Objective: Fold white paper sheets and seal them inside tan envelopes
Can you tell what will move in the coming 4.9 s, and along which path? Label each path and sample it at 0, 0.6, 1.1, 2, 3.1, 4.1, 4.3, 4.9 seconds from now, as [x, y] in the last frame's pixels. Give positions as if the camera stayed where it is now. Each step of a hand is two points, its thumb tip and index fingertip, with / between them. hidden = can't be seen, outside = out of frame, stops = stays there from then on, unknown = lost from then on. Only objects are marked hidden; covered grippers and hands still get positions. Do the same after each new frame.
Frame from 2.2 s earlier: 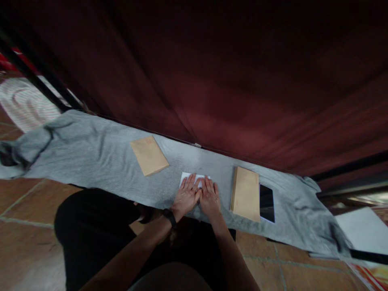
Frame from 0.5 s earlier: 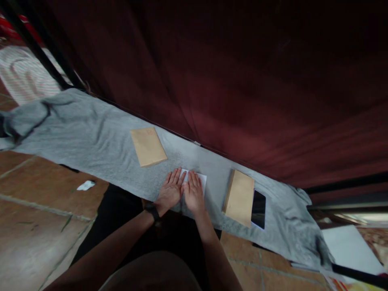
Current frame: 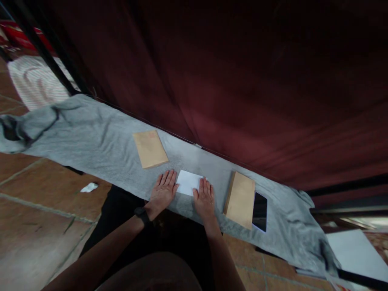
left hand: [177, 185]/[178, 174] [186, 206]/[189, 191] [184, 194]/[186, 182] [187, 189]/[188, 176] [188, 192]/[188, 177] [180, 206]/[186, 189] [176, 204]/[181, 188] [189, 188]/[189, 174]
right hand: [195, 190]/[201, 180] [187, 190]/[189, 179] [195, 197]/[201, 185] [184, 206]/[191, 192] [193, 186]/[196, 176] [200, 185]/[205, 175] [204, 186]/[210, 176] [190, 193]/[195, 182]

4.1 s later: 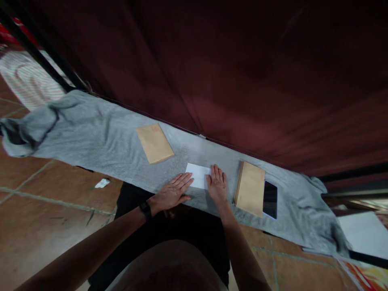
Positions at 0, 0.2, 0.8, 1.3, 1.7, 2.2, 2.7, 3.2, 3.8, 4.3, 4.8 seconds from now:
left hand: [190, 198]/[194, 181] [185, 197]/[190, 181] [197, 180]/[196, 166] [189, 178]/[189, 167] [188, 185]/[193, 179] [192, 174]/[192, 173] [189, 175]/[192, 166] [189, 174]/[190, 165] [203, 184]/[200, 171] [197, 184]/[193, 169] [199, 182]/[198, 168]
right hand: [208, 177]/[212, 167] [212, 177]/[217, 168] [199, 185]/[203, 174] [210, 187]/[215, 176] [205, 191]/[208, 180] [217, 181]/[214, 181] [217, 177]/[216, 175] [197, 182]/[198, 172] [198, 184]/[198, 172] [205, 185]/[210, 174] [210, 186]/[216, 175]

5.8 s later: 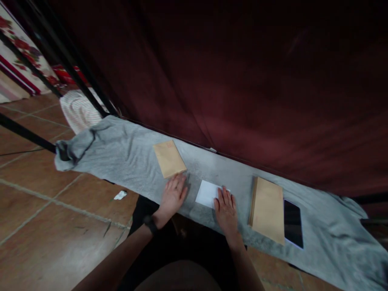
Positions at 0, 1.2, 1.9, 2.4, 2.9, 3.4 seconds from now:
tan envelope: [170, 159] [188, 184] [186, 192] [184, 192] [183, 192] [180, 180]
left hand: [187, 189]/[187, 178] [198, 209]/[200, 191] [187, 209]/[196, 180] [190, 208]/[197, 181] [188, 210]/[199, 182] [181, 194]/[191, 170]
right hand: [217, 201]/[218, 190] [206, 198]/[203, 192] [211, 199]/[207, 198] [210, 198]/[206, 198] [206, 200]/[202, 191] [210, 198]/[209, 188]

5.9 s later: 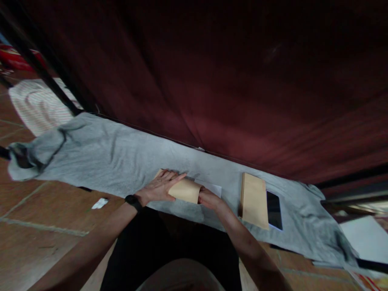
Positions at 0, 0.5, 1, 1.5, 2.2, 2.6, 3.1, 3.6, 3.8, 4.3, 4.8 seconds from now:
folded white paper sheet: [209, 190] [209, 190] [211, 195] [225, 190] [215, 192] [211, 191] [211, 191] [215, 193] [214, 194] [214, 191] [215, 189]
left hand: [174, 198]/[186, 175] [173, 197]/[178, 173] [171, 197]/[176, 173] [171, 198]/[176, 173] [171, 199]/[177, 174] [173, 199]/[177, 173] [176, 199]/[181, 174] [177, 199]/[184, 175] [179, 204]/[188, 177] [183, 204]/[193, 177] [185, 203]/[194, 177]
right hand: [192, 188]/[189, 188] [216, 195]/[222, 190] [215, 195]/[218, 192] [230, 193]/[228, 194] [220, 191]/[217, 193] [217, 189]/[213, 190] [209, 189]/[205, 191] [210, 188]/[207, 193] [211, 188]/[206, 193] [205, 193]/[201, 196] [205, 192]/[202, 194]

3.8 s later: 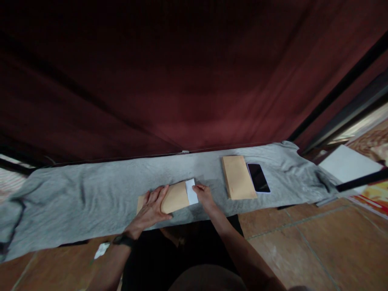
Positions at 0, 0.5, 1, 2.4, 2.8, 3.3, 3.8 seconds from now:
tan envelope: [164, 200] [165, 199] [167, 199] [179, 180] [180, 184] [182, 182] [180, 186]
left hand: [169, 215]/[167, 186] [172, 213]/[171, 185] [174, 211]/[172, 184] [173, 197]/[170, 193] [187, 197]/[184, 196] [185, 199]/[182, 195] [176, 200]/[171, 200]
right hand: [194, 186]/[191, 193] [190, 193]/[188, 198] [190, 193]/[188, 196] [196, 187]/[196, 188] [197, 191]/[197, 189] [199, 196]/[200, 196] [195, 205]/[188, 199]

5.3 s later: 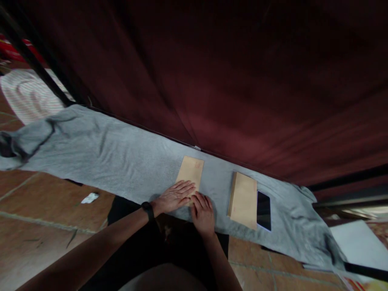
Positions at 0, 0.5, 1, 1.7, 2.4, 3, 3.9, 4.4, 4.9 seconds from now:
left hand: [190, 200]/[197, 191] [180, 208]/[187, 200] [177, 204]/[183, 198] [179, 204]/[184, 199] [180, 199]/[184, 197] [176, 210]/[184, 197] [194, 202]/[198, 190] [198, 182]/[201, 173] [200, 173]/[204, 167]
right hand: [194, 206]/[190, 197] [190, 193]/[184, 186] [188, 170]/[187, 161] [184, 193]/[181, 183] [191, 200]/[188, 200] [179, 211]/[180, 198] [192, 214]/[190, 202] stops

